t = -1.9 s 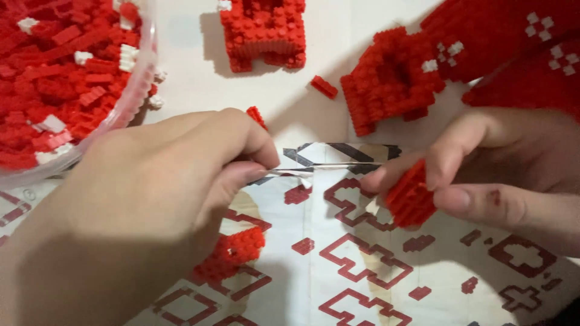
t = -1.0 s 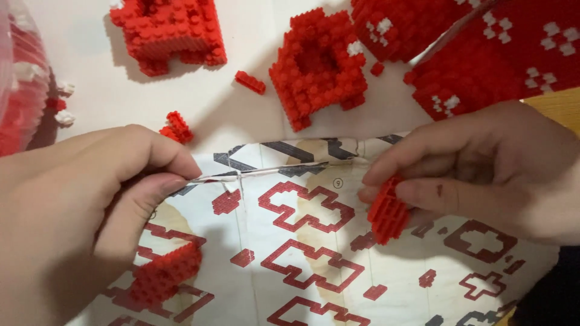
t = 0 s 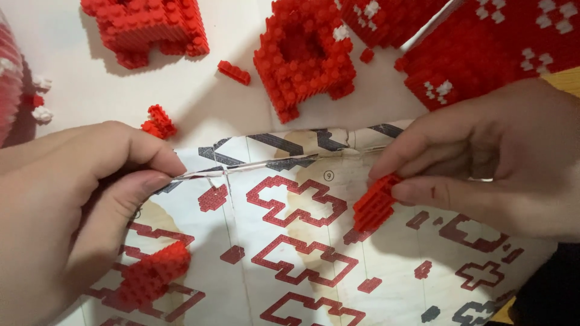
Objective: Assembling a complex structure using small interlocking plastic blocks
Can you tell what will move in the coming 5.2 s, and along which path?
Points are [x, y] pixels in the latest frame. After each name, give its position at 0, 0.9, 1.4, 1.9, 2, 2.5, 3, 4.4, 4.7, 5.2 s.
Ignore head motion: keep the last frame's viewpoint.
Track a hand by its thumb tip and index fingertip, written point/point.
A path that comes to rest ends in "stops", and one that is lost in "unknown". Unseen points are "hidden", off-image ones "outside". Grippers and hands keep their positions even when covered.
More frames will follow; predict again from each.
red oval block assembly with a hole: [376, 204] [387, 214] [389, 222] [391, 226] [391, 226] [391, 229] [392, 230] [381, 218] [362, 215] [325, 227]
folded paper instruction sheet: [237, 254] [237, 254] [236, 255] [236, 255] [235, 255] [235, 255] [235, 255] [224, 267] [212, 283] [214, 282]
left hand: [152, 168]/[163, 161] [150, 168]/[161, 162] [151, 168]/[162, 162] [151, 169]/[161, 163] [151, 170]/[164, 164] [152, 170]/[163, 164] [151, 170]/[162, 164] [160, 187]/[175, 169] [158, 202]/[165, 179] [154, 200]/[170, 173]
right hand: [413, 188]/[394, 175] [422, 202]/[408, 186] [427, 213]/[414, 193] [428, 215]/[417, 193] [425, 217]/[417, 195] [427, 220]/[420, 199] [423, 218]/[417, 200] [405, 189]/[393, 176] [386, 182]/[368, 175] [368, 205]/[336, 186]

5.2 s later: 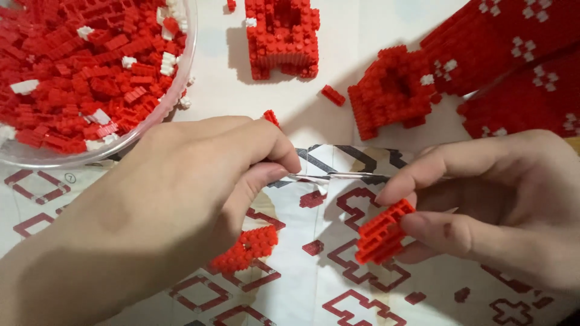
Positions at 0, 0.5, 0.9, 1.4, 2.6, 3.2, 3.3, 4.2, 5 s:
red oval block assembly with a hole: [384, 232] [392, 214] [399, 207] [402, 197] [380, 211] [366, 229] stops
folded paper instruction sheet: [313, 248] [307, 243] [307, 243] [307, 243] [307, 239] [315, 264] [316, 267] [317, 268] [317, 272]
left hand: [273, 175]/[284, 158] [272, 194]/[282, 176] [287, 226]/[296, 209] outside/[360, 319] [247, 182]/[268, 159] [260, 193]/[283, 161] [253, 193]/[282, 160] [292, 189]/[292, 164] [297, 189]/[296, 173]
right hand: [428, 218]/[400, 198] [440, 209]/[420, 184] [440, 201]/[425, 181] [444, 197]/[434, 176] [431, 208]/[424, 207] [407, 230]/[387, 206] [406, 232]/[384, 213] [408, 230]/[396, 209] [403, 236]/[391, 215]

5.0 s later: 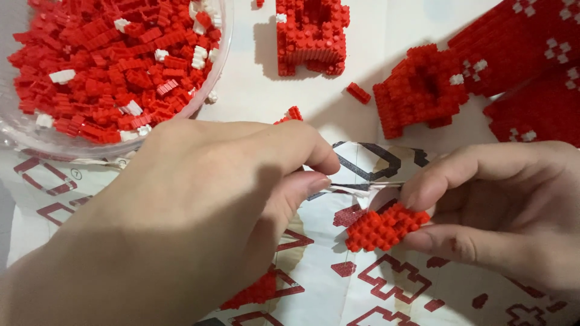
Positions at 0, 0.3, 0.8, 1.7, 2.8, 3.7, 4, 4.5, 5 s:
red oval block assembly with a hole: [386, 227] [384, 228] [382, 233] [381, 234] [379, 239] stops
right hand: [425, 237]/[415, 215] [425, 242]/[419, 217] [421, 245]/[418, 223] [422, 246]/[418, 224] [421, 249]/[417, 226] [421, 249]/[417, 226] [420, 250]/[418, 225] [420, 251]/[418, 226] [421, 258]/[426, 235]

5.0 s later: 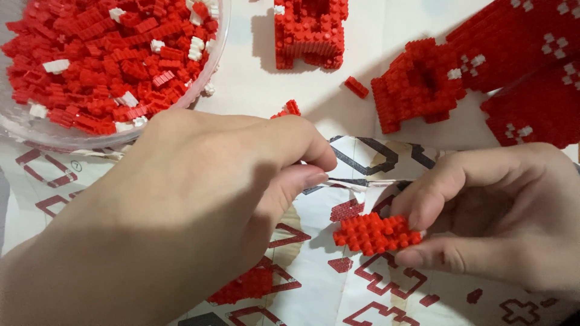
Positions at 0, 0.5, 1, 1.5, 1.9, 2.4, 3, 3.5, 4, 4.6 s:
red oval block assembly with a hole: [376, 234] [375, 248] [375, 249] [373, 249] [373, 250] [372, 249] [373, 251] stops
folded paper instruction sheet: [337, 264] [335, 268] [334, 269] [334, 269] [335, 270] [332, 269] [330, 271] [328, 269] [325, 267] [323, 261]
right hand: [418, 252]/[423, 229] [415, 265]/[424, 252] [416, 265]/[425, 247] [418, 264]/[425, 251] [414, 266]/[424, 252] [414, 265]/[422, 248] [416, 262]/[419, 250] [418, 265]/[418, 243] [415, 266]/[417, 247] [416, 267]/[418, 242]

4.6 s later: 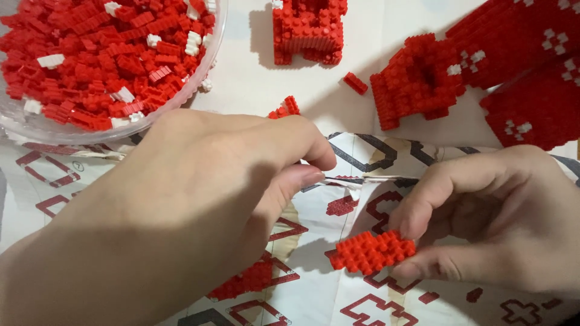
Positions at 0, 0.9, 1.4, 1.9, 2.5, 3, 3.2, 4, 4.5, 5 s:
red oval block assembly with a hole: [372, 252] [370, 255] [372, 261] [376, 255] [375, 250] [395, 243] [402, 229] [371, 224] [537, 185] [475, 226]
folded paper instruction sheet: [323, 258] [325, 232] [324, 235] [330, 238] [330, 240] [330, 238] [330, 237] [324, 238] [323, 229] [321, 227]
left hand: [315, 178]/[317, 167] [287, 173]/[307, 157] [291, 176]/[281, 159] [287, 169]/[282, 185] [287, 173]/[300, 171] [281, 174]/[300, 172] [285, 174]/[296, 172] [284, 171]/[288, 177] [286, 167]/[297, 154] [282, 160]/[294, 145]
right hand: [415, 265]/[418, 239] [409, 270]/[413, 245] [408, 272]/[411, 245] [413, 267]/[416, 240] [415, 262]/[415, 238] [426, 232]/[401, 212] [420, 216]/[392, 200] [414, 241]/[397, 212] [497, 201]/[469, 170] [494, 234]/[482, 210]

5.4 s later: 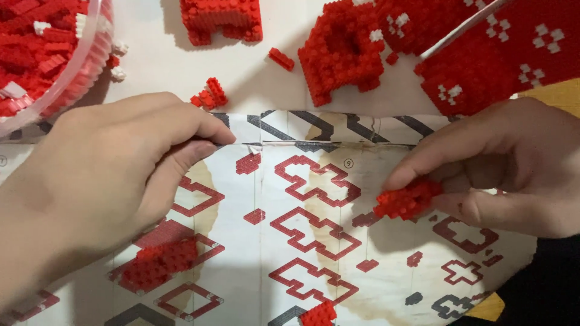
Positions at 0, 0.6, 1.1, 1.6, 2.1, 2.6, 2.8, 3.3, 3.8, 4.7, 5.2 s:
red oval block assembly with a hole: [407, 199] [426, 199] [430, 212] [444, 207] [392, 210] [357, 224] stops
flat red oblong block assembly: [160, 263] [160, 263] [160, 263] [160, 263] [160, 263] [170, 265] [187, 259] [191, 235] [210, 224] [236, 205] [243, 191]
folded paper instruction sheet: [257, 217] [257, 217] [256, 218] [254, 217] [260, 218] [254, 236] [254, 236] [254, 236] [254, 236] [254, 235] [255, 231]
left hand: [205, 150]/[216, 134] [205, 140]/[216, 132] [202, 138]/[215, 132] [202, 136]/[214, 131] [204, 143]/[218, 129] [146, 285]/[160, 234] [139, 287]/[174, 226] [189, 265]/[186, 208] [185, 255]/[223, 156] [162, 209]/[189, 160] [253, 217]/[195, 159]
right hand: [456, 201]/[409, 184] [445, 220]/[399, 190] [438, 229]/[404, 170] [439, 216]/[415, 131] [417, 218]/[385, 160] [415, 217]/[379, 155] [417, 216]/[380, 154] [416, 235]/[383, 173] [409, 233]/[375, 174] [305, 247]/[282, 134] [310, 250]/[280, 139]

